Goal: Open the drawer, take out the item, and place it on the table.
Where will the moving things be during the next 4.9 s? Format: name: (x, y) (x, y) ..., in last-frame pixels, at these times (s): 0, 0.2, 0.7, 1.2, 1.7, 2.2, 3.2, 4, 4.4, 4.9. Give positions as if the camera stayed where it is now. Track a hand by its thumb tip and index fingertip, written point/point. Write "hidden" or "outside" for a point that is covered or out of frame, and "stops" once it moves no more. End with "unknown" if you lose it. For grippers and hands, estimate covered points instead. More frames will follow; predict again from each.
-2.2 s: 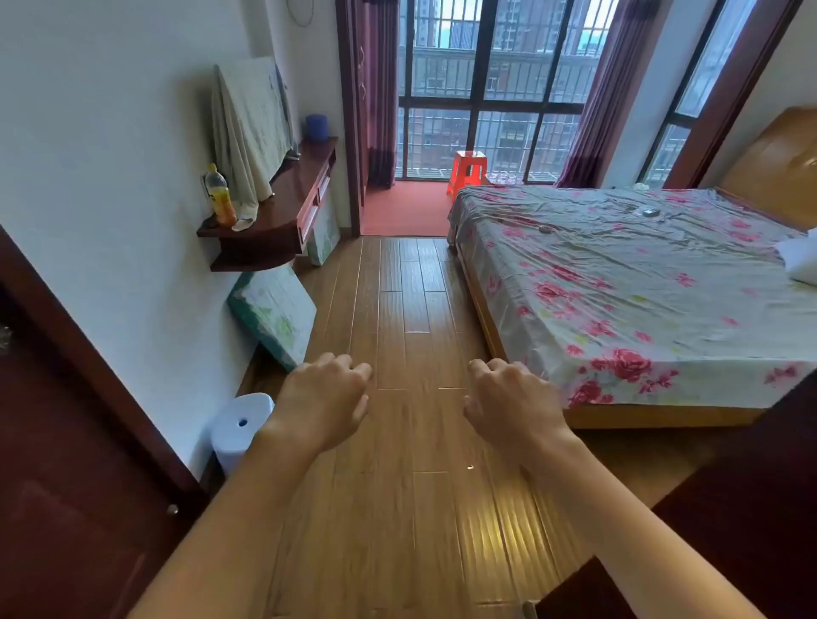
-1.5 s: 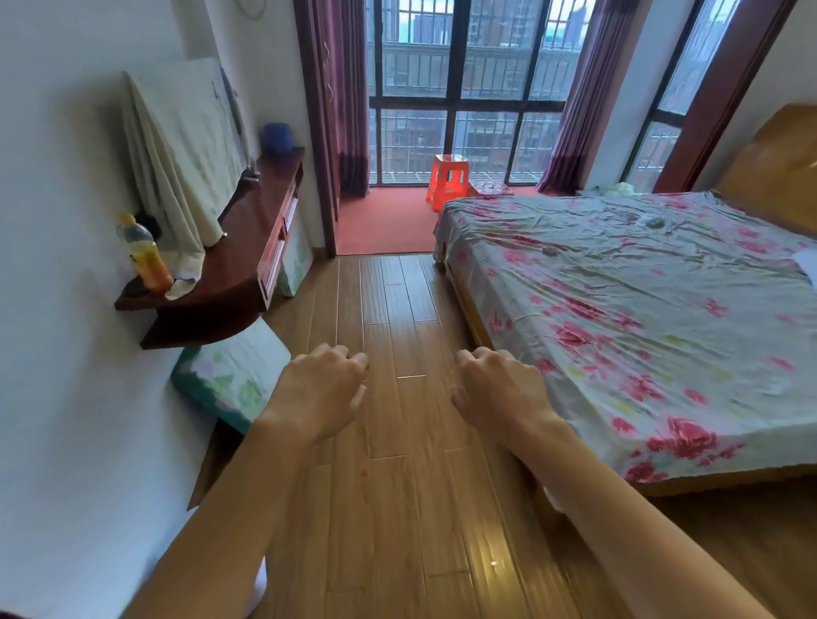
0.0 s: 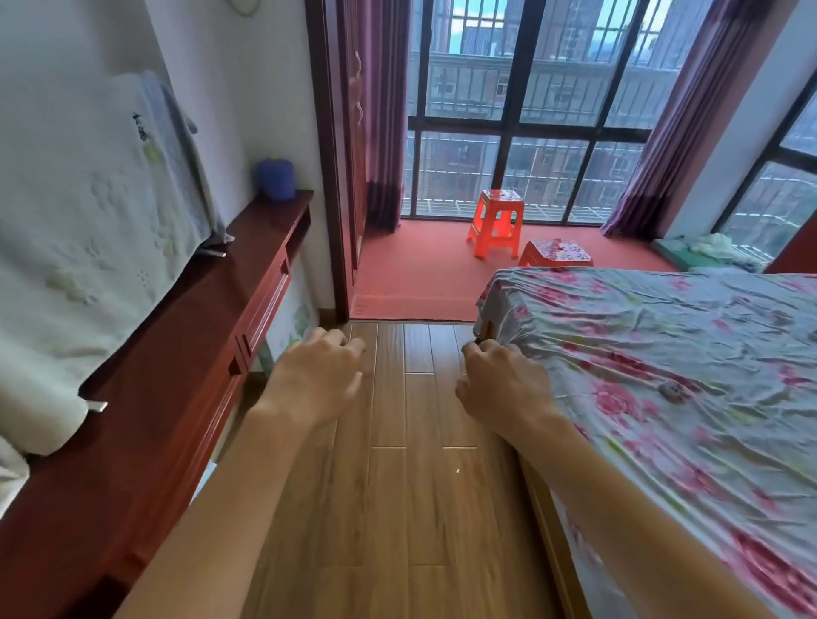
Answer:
wooden drawer with red front: (194, 457) (194, 457) (194, 457) (194, 457) (194, 457) (194, 457) (198, 457) (221, 444) (240, 439) (247, 437)
left hand: (364, 362)/(363, 338) (356, 322)/(357, 302) (273, 291)/(266, 276) (168, 358)/(145, 351) (148, 431)/(124, 431) (189, 473)/(174, 483) (143, 574)/(141, 554) (196, 570)/(204, 546) (241, 571)/(246, 542) (263, 577)/(270, 542)
right hand: (464, 369)/(465, 352) (438, 327)/(441, 318) (340, 273)/(337, 268) (218, 303)/(209, 299) (185, 360)/(179, 361) (233, 382)/(226, 380) (213, 391)/(203, 434) (252, 405)/(246, 444) (284, 400)/(280, 438) (300, 401)/(300, 436)

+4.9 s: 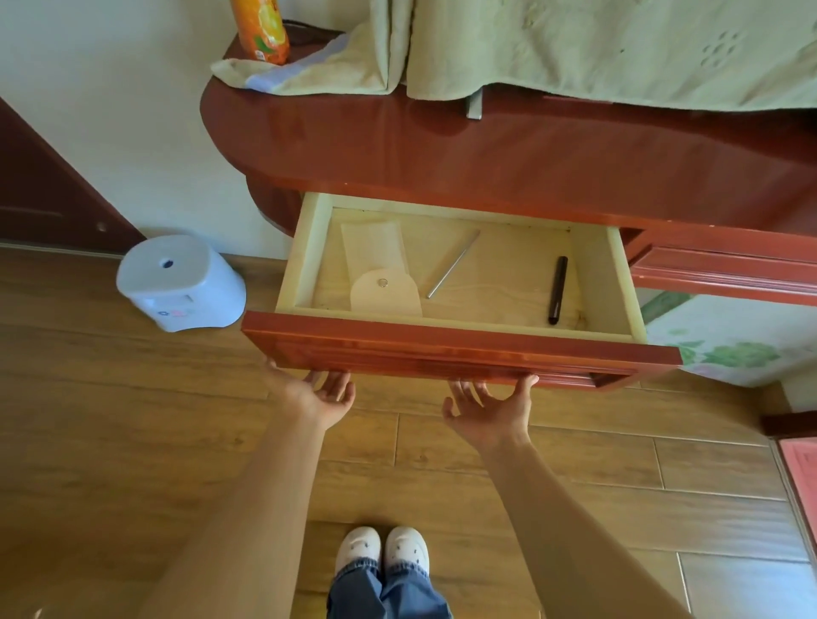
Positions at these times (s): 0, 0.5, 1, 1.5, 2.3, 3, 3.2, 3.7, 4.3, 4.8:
wooden drawer with red front: (460, 296) (461, 298) (461, 322) (460, 333) stops
cream pouch with snap button: (380, 272) (380, 272) (380, 272) (380, 272) (380, 272) (395, 319) (401, 290) (391, 177) (378, 136) (376, 152)
left hand: (274, 352)/(331, 355) (272, 359)/(325, 358) (281, 396)/(316, 388) (232, 416)/(273, 400) (389, 333)/(364, 274) (395, 318)/(375, 297) (397, 294)/(371, 256) (360, 149)/(340, 129) (350, 92)/(342, 89) (348, 109)/(344, 115)
right hand: (531, 365)/(472, 374) (533, 385)/(466, 379) (528, 420)/(463, 415) (512, 441)/(475, 439) (406, 321)/(426, 277) (382, 312)/(395, 312) (390, 286)/(405, 278) (397, 156)/(401, 132) (391, 99)/(399, 86) (390, 121)/(402, 107)

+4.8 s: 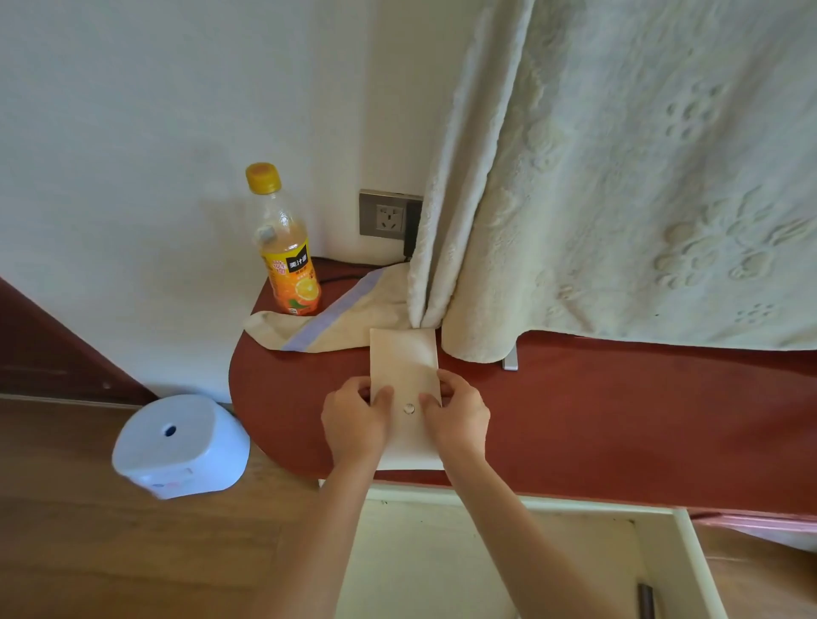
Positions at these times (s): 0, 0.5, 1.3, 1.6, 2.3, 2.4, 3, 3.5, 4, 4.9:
thin silver metal stick: outside outside outside outside (537, 586) (535, 587) (570, 541) (520, 380) (458, 380) (451, 375)
black pen: (646, 601) (646, 601) (646, 601) (646, 601) (634, 601) (633, 602) (626, 539) (602, 373) (512, 363) (509, 405)
left hand: (384, 383)/(378, 381) (382, 380)/(381, 371) (477, 555)/(482, 493) outside/(559, 616) outside outside outside/(585, 587) (524, 471)/(543, 424) (477, 406)/(478, 392) (483, 477)/(481, 412)
right hand: (427, 392)/(436, 367) (430, 390)/(439, 371) (579, 546)/(607, 493) outside/(710, 579) outside outside outside/(642, 598) (617, 453)/(606, 411) (524, 394)/(507, 361) (527, 457)/(535, 410)

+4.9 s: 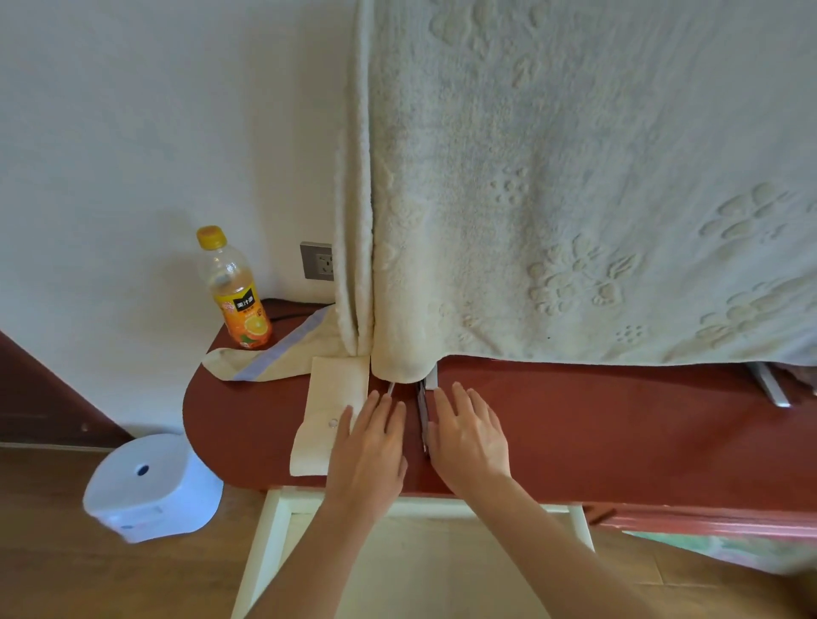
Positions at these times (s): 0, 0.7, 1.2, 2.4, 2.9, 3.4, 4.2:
wooden drawer with red front: (421, 568) (421, 568) (421, 568) (414, 548) (421, 525) (421, 508) (424, 506)
left hand: (393, 479)/(393, 423) outside outside outside outside/(374, 566) (362, 542)/(384, 478) (369, 476)/(382, 489)
right hand: (433, 461)/(442, 421) outside outside outside outside/(488, 594) (471, 546)/(463, 469) (486, 507)/(465, 504)

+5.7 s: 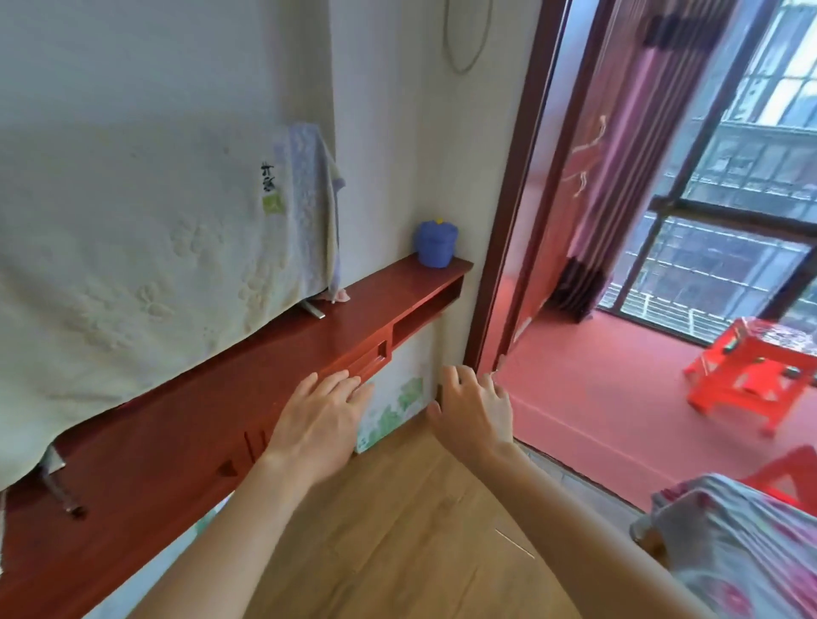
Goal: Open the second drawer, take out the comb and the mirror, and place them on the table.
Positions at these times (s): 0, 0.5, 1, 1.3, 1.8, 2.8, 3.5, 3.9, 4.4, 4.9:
wooden drawer with red front: (338, 387) (338, 387) (338, 387) (338, 387) (338, 387) (338, 387) (332, 403) (331, 400) (341, 406) (346, 413)
left hand: (352, 407)/(377, 363) (432, 384)/(448, 336) (384, 336)/(395, 296) (381, 289)/(389, 256) (337, 264)/(339, 243) (322, 394)/(307, 411) (304, 432)/(304, 430) (302, 432)/(304, 421) (312, 451)/(314, 438) (321, 473)/(321, 460)
right hand: (436, 398)/(445, 375) (502, 386)/(514, 369) (452, 331)/(461, 316) (433, 287)/(439, 274) (382, 258)/(381, 245) (378, 373)/(370, 357) (357, 390)/(350, 388) (355, 385)/(350, 383) (372, 394)/(360, 395) (387, 402)/(373, 408)

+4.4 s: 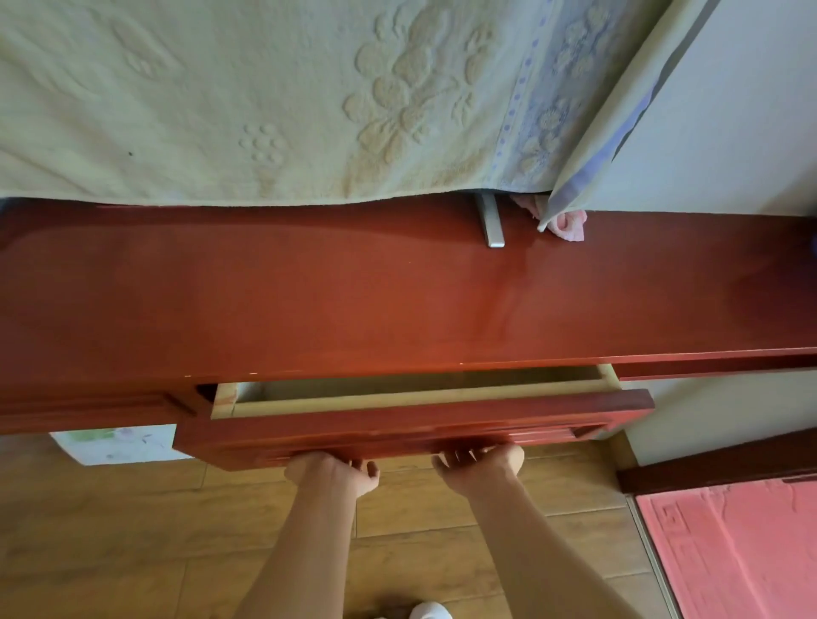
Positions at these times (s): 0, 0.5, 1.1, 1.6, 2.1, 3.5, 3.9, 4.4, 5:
wooden drawer with red front: (419, 419) (421, 439) (430, 493) (433, 506) (438, 524) stops
cream comb: hidden (306, 391) (306, 391) (306, 391) (306, 391) (306, 391) (320, 435) (316, 436) (329, 403)
yellow hand mirror: hidden (441, 376) (441, 376) (441, 376) (441, 376) (441, 376) (439, 430) (448, 435) (453, 412)
left hand: (318, 459)/(342, 435) (303, 505)/(326, 477) (320, 611)/(337, 597) outside/(320, 609) outside (351, 483)/(321, 412) (320, 516)/(319, 451) (328, 487)/(297, 438) (348, 463)/(300, 409)
right hand: (484, 443)/(464, 427) (496, 484)/(468, 463) (519, 599)/(487, 562) outside/(498, 592) outside (416, 473)/(467, 403) (416, 460)/(454, 420) (429, 461)/(475, 429) (436, 468)/(489, 422)

